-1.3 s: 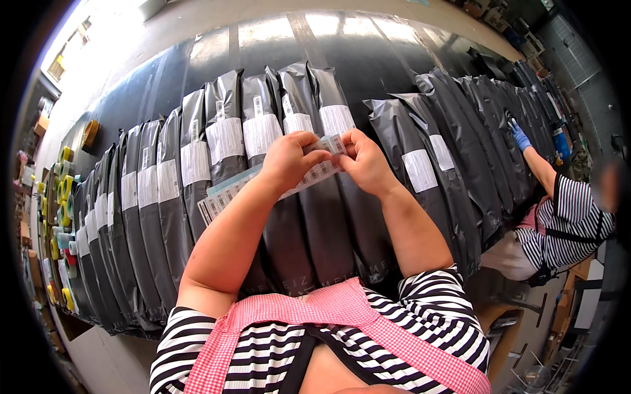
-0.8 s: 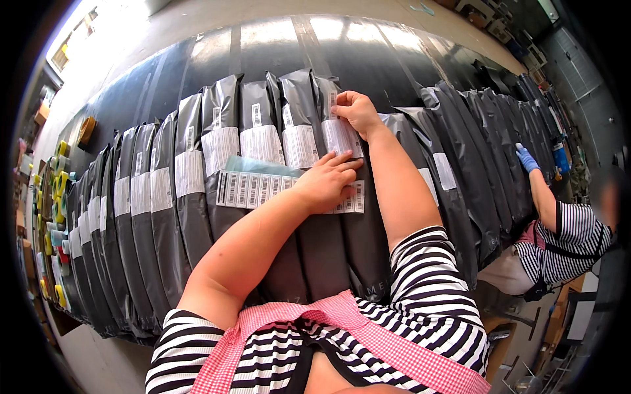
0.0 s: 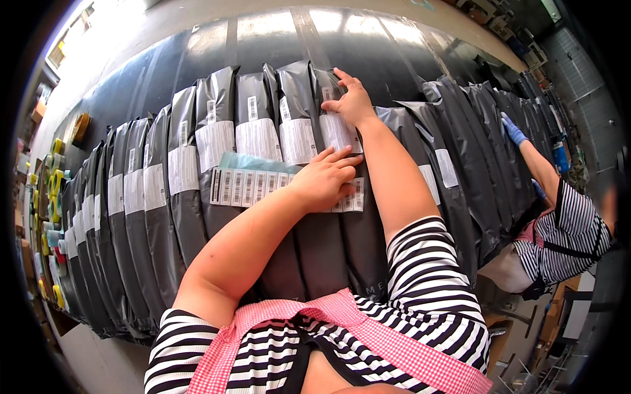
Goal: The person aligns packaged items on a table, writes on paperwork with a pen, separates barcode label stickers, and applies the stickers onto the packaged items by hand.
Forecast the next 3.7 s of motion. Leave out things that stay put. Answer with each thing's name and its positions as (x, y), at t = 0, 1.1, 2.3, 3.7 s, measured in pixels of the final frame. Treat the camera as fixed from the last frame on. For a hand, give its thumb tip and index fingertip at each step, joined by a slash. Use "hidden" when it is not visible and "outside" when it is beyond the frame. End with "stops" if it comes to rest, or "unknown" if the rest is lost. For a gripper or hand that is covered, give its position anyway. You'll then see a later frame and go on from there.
barcode label sheet: (287, 190) (288, 250) (97, 313) (74, 282)
small barcode sticker: (326, 98) (311, 133) hidden hidden
left hand: (349, 190)/(343, 181) (230, 267)/(234, 239) (83, 323)/(72, 311) (84, 310)/(80, 305)
right hand: (323, 103)/(330, 82) (374, 231)/(377, 229) (128, 304)/(128, 300) (77, 293)/(81, 282)

